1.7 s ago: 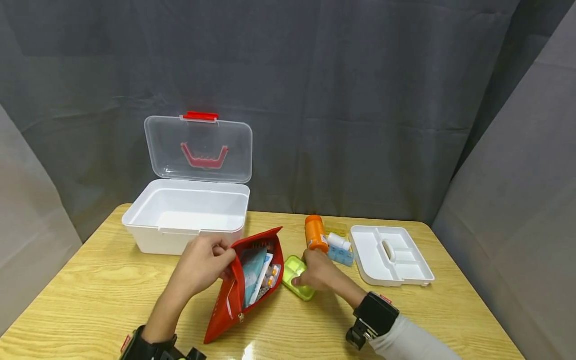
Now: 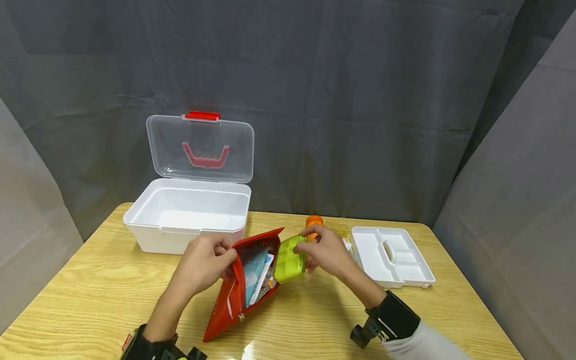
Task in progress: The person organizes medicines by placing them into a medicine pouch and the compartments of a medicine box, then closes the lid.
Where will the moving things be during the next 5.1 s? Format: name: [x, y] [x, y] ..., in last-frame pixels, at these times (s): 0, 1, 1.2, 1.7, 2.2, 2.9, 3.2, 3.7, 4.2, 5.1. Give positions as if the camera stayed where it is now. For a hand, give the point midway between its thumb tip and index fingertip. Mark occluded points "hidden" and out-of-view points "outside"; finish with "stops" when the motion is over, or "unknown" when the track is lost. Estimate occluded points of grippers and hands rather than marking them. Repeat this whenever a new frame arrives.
green pill case: [290, 259] [271, 260] [267, 265] [264, 271] [261, 268] [255, 272] [251, 277] [252, 283] stops
right hand: [304, 240] [288, 245] [285, 250] [281, 255] [279, 255] [269, 257] [269, 256] [288, 240] [283, 237] [291, 242]

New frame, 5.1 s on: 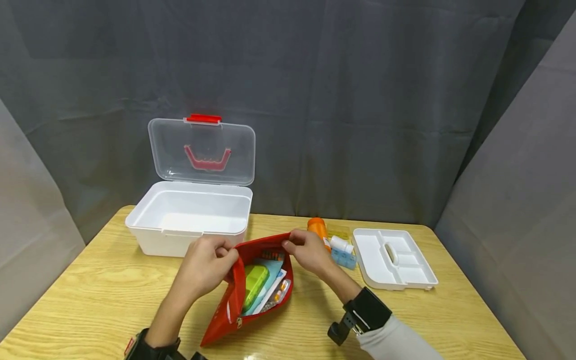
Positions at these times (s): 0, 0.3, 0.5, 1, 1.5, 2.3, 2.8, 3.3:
red zippered medicine pouch: [250, 286] [253, 285] [253, 286] [253, 286] [258, 281] [273, 273] [287, 266] hidden
left hand: [245, 254] [245, 254] [247, 254] [250, 257] [252, 274] [238, 265] [252, 251] unknown
right hand: [292, 244] [296, 243] [298, 243] [298, 243] [306, 242] [335, 254] [350, 253] unknown

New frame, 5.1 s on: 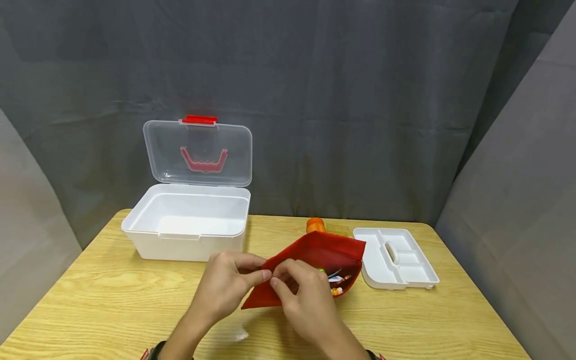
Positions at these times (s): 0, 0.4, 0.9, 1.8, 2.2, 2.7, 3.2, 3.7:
red zippered medicine pouch: [306, 268] [307, 270] [291, 275] [280, 268] [279, 268] [278, 269] [278, 267] hidden
left hand: [281, 271] [279, 272] [265, 263] [240, 250] [237, 252] [239, 260] [234, 266] unknown
right hand: [281, 279] [286, 281] [315, 270] [353, 256] [344, 259] [341, 265] [334, 263] unknown

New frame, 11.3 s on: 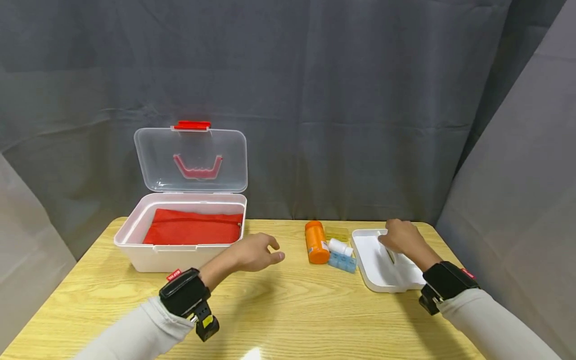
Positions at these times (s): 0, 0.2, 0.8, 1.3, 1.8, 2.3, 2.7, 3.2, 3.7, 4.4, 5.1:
white compartment tray: [393, 260] [394, 260] [395, 259] [388, 250] [358, 256] [335, 277] [322, 299] [313, 305] [307, 309] stops

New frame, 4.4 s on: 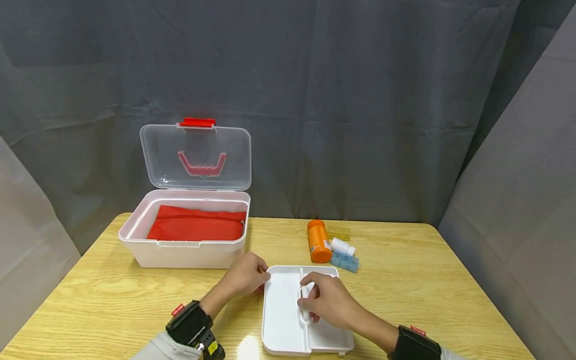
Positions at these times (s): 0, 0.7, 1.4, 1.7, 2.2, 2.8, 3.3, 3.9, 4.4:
right hand: [306, 291] [307, 289] [310, 280] [322, 236] [325, 211] [322, 227] [323, 231] [321, 232] [319, 227]

